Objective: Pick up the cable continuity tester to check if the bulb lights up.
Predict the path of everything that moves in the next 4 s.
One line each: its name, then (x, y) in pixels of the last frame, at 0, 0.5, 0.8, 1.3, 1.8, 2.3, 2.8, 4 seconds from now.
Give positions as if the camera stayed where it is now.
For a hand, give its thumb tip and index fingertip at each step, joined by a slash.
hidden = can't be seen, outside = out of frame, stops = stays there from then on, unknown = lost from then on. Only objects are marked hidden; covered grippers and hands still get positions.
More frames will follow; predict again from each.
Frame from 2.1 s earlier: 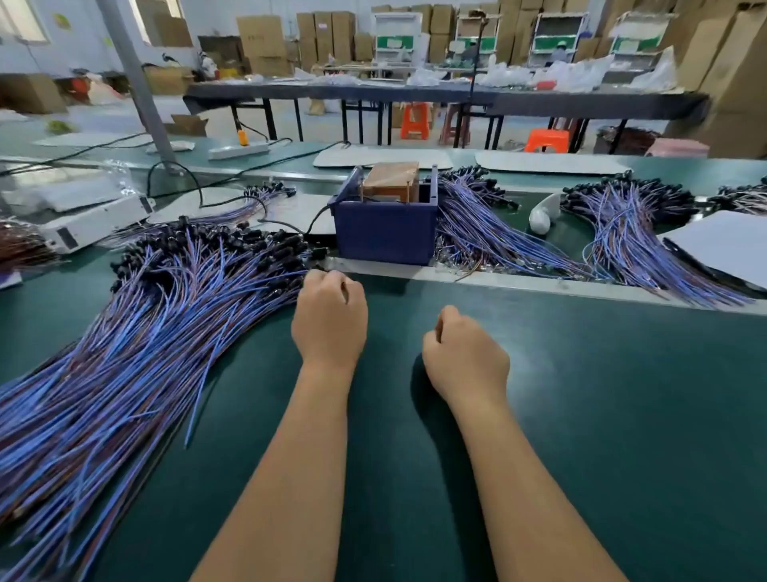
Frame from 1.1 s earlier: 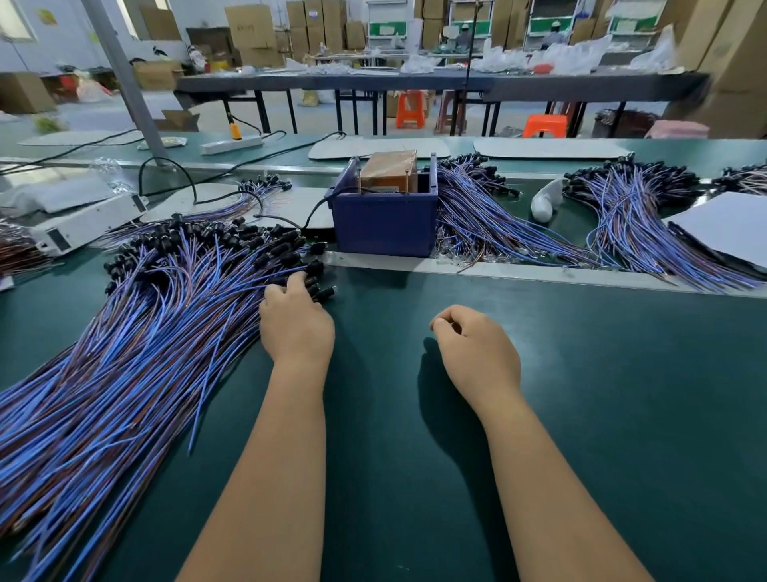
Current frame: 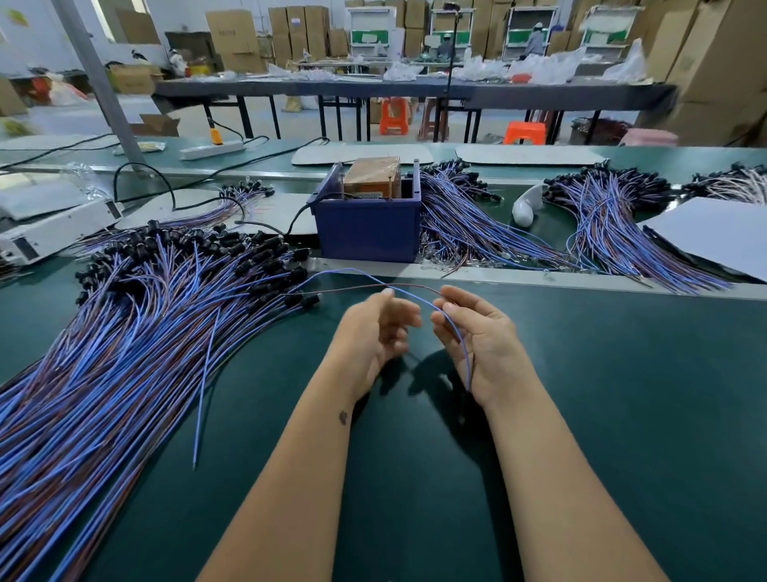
blue and brown cable with bulb: (419, 298) (382, 368) (408, 363) (409, 363) (447, 376) (424, 378) (445, 359) (435, 357)
left hand: (395, 293)/(422, 315) (372, 282)/(382, 282) (399, 294)/(407, 290) (400, 296)/(407, 292) (352, 282)/(363, 272) (334, 280)/(349, 285) (328, 280)/(337, 273) (334, 273)/(341, 267)
right hand: (439, 307)/(438, 292) (377, 356)/(379, 354) (402, 315)/(403, 316) (402, 322)/(395, 322) (451, 309)/(445, 301) (421, 286)/(410, 281) (441, 291)/(426, 276) (431, 294)/(411, 275)

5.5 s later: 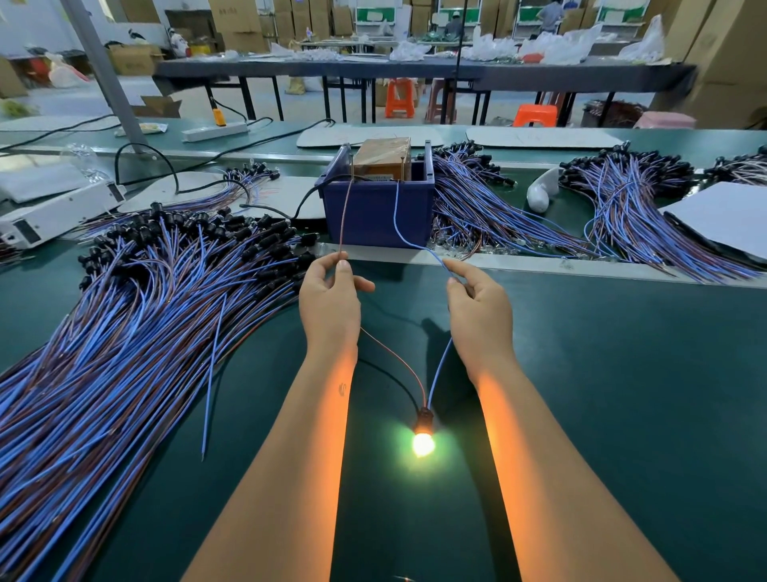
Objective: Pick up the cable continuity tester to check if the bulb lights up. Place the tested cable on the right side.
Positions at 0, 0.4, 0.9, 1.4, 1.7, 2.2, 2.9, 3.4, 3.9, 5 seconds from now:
blue and brown cable with bulb: (451, 342) (433, 341) (400, 289) (505, 334) (571, 382) (734, 406) outside (715, 362) stops
blue and brown cable with bulb: hidden hidden hidden hidden hidden hidden hidden hidden (227, 373) (471, 325)
left hand: (339, 263)/(348, 256) (396, 274)/(406, 280) (365, 266)/(373, 269) (487, 357)/(489, 355) (533, 395)/(548, 401) (600, 410)/(613, 416) (580, 376)/(597, 380) (340, 299)/(341, 280) (335, 308)/(333, 278) (455, 299)/(455, 347)
right hand: (454, 279)/(441, 257) (412, 293)/(405, 294) (392, 309)/(393, 263) (517, 269)/(504, 282) (540, 293)/(530, 313) (655, 322)/(626, 316) (619, 311)/(629, 288) (425, 307)/(412, 303) (423, 306)/(407, 308) (458, 279)/(449, 274)

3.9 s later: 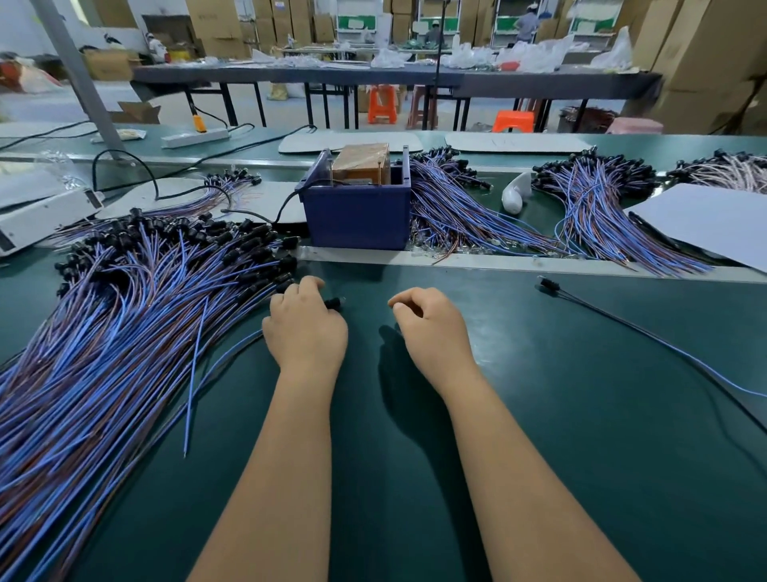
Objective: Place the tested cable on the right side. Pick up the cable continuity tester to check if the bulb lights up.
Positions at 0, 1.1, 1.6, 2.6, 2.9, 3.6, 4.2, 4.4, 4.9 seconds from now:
blue and brown cable with bulb: (210, 374) (448, 321) (405, 330) (345, 339) (338, 343) (338, 335) (336, 329) stops
left hand: (316, 308)/(313, 280) (428, 295)/(428, 340) (394, 287)/(408, 292) (333, 272)/(354, 273) (319, 270)/(342, 269) (321, 268)/(341, 262) (318, 266)/(337, 257) stops
right hand: (401, 305)/(385, 307) (433, 277)/(424, 273) (393, 300)/(382, 303) (410, 280)/(399, 277) (414, 278)/(404, 273) (422, 276)/(415, 274) stops

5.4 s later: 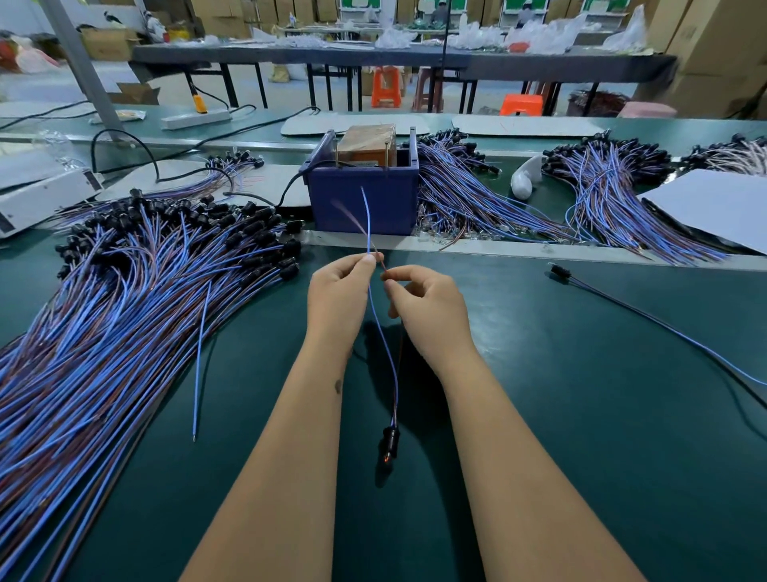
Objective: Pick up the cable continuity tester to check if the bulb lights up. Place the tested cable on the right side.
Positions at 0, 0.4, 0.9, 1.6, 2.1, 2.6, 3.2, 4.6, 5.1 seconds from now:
blue and brown cable with bulb: (376, 318) (381, 293) (385, 268) (555, 360) (696, 351) (672, 347) stops
blue and brown cable with bulb: hidden hidden hidden hidden hidden hidden hidden (353, 274) (432, 291)
left hand: (368, 255)/(384, 252) (349, 250)/(354, 257) (365, 262)/(360, 265) (455, 343)/(509, 340) (451, 338)/(500, 336) (401, 302)/(422, 305) (333, 298)/(308, 278) (419, 287)/(440, 296) (376, 262)/(392, 282)
right hand: (386, 279)/(379, 276) (384, 288)/(376, 274) (435, 253)/(417, 266) (528, 270)/(512, 287) (619, 301)/(607, 295) (432, 278)/(426, 265) (415, 291)/(403, 294) (427, 257)/(396, 267) (426, 267)/(421, 258)

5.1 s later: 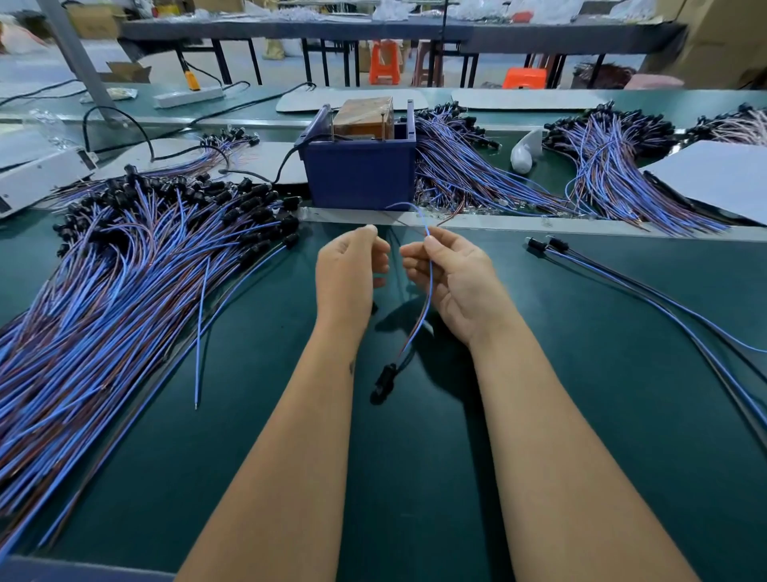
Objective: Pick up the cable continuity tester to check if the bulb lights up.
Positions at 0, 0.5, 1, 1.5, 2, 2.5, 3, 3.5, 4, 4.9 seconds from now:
blue and brown cable with bulb: (430, 264) (408, 278) (419, 282) (429, 272) (429, 267) (428, 268) (428, 269) (428, 271) (402, 279) (388, 241)
left hand: (374, 235)/(390, 254) (393, 250)/(401, 250) (353, 245)/(365, 240) (332, 239)/(344, 235) (318, 242)/(328, 236) (309, 241)/(318, 234) (303, 245)/(311, 236) (304, 246)/(311, 237) (387, 241)/(394, 247) (377, 238)/(378, 244)
right hand: (424, 240)/(419, 232) (395, 247)/(399, 253) (419, 243)/(419, 248) (436, 238)/(434, 236) (439, 240)/(436, 236) (436, 247)/(433, 242) (437, 250)/(433, 246) (442, 249)/(440, 246) (396, 255)/(392, 255) (415, 234)/(402, 234)

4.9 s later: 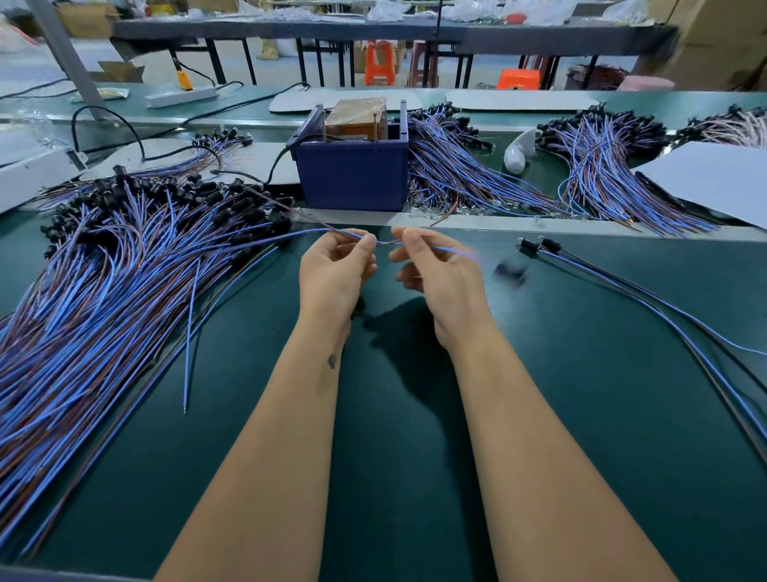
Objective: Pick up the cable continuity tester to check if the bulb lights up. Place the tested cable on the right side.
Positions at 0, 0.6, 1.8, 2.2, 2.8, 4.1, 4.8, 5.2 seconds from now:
blue and brown cable with bulb: (378, 241) (470, 334) (641, 321) stops
blue and brown cable with bulb: hidden hidden hidden (180, 346) (291, 291) (384, 275) (402, 298) (372, 294)
left hand: (369, 238)/(369, 244) (433, 311)/(462, 304) (350, 243)/(369, 245) (281, 275)/(270, 249) (349, 225)/(361, 218) (388, 256)/(401, 255) (405, 269)/(417, 282) (358, 252)/(378, 240)
right hand: (407, 234)/(394, 234) (458, 242)/(444, 259) (426, 273)/(404, 266) (419, 269)/(400, 271) (407, 245)/(381, 250) (386, 266)/(394, 268) (403, 253)/(400, 259) (388, 239)/(382, 245)

